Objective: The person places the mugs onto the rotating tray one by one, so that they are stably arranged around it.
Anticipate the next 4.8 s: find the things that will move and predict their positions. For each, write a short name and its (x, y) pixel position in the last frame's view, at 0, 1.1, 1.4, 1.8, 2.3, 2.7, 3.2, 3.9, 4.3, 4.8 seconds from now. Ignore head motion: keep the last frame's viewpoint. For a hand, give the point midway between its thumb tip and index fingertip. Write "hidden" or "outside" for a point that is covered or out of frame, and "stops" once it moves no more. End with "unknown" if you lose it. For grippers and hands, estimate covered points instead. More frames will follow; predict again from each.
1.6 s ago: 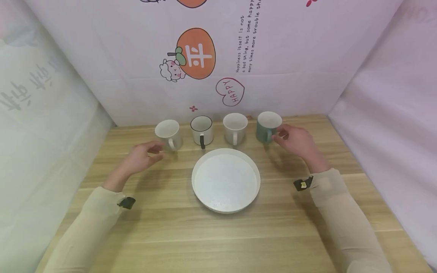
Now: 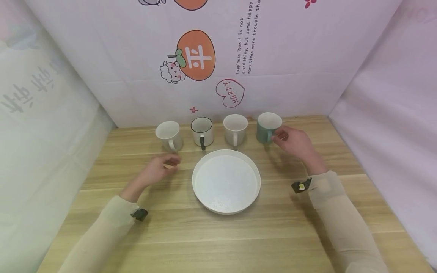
left hand: (184, 164) (192, 167) (194, 168) (195, 168) stops

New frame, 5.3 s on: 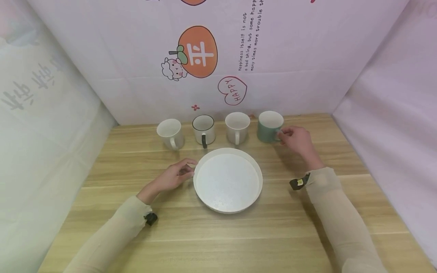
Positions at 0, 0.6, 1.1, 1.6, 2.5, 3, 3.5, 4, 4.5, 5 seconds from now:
teal green mug: (270, 126) (270, 126) (270, 126) (271, 127) (272, 128) (270, 129) (266, 129) (261, 133) (255, 136) (247, 139)
right hand: (283, 133) (283, 134) (283, 134) (285, 133) (287, 135) (286, 137) (283, 138) (279, 142) (274, 145) (267, 148)

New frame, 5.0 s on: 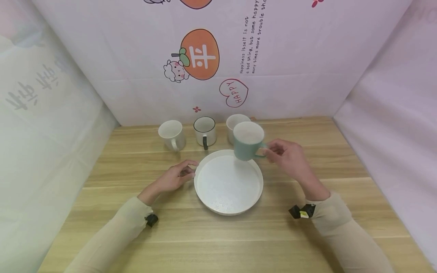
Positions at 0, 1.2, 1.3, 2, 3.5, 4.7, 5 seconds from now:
teal green mug: (248, 141) (225, 150) (225, 150) (218, 154) (209, 161) stops
right hand: (268, 150) (246, 159) (245, 159) (238, 162) (229, 169) (233, 154) (233, 152)

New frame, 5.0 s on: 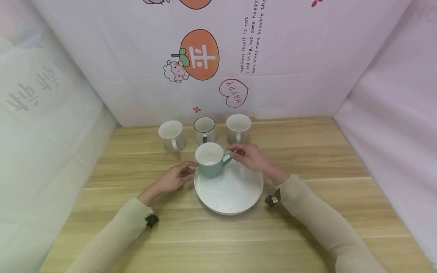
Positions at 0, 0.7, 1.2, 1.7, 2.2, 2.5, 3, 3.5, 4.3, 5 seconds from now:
right hand: (233, 152) (236, 149) (241, 145) (243, 144) (245, 142) (246, 141) (246, 141) (245, 141) (248, 142) (251, 141)

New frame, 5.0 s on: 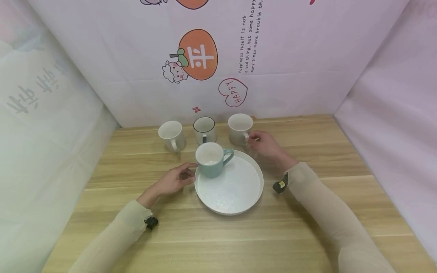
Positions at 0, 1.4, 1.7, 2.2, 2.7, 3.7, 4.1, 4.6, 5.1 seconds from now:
plain white mug: (240, 129) (242, 129) (242, 129) (242, 128) (243, 129) (244, 128) (247, 128) (248, 130) (249, 132)
right hand: (251, 141) (257, 134) (257, 135) (256, 136) (257, 136) (259, 135) (261, 136) (264, 138) (265, 141)

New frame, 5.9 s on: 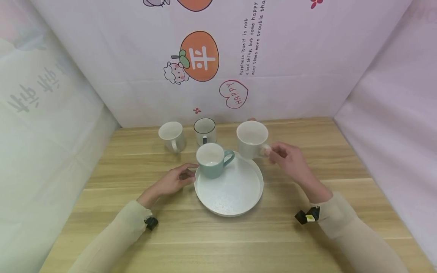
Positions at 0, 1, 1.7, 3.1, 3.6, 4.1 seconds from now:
plain white mug: (252, 140) (246, 153) (244, 156) (242, 159) stops
right hand: (270, 151) (268, 165) (264, 169) (261, 170) (258, 168) (259, 164)

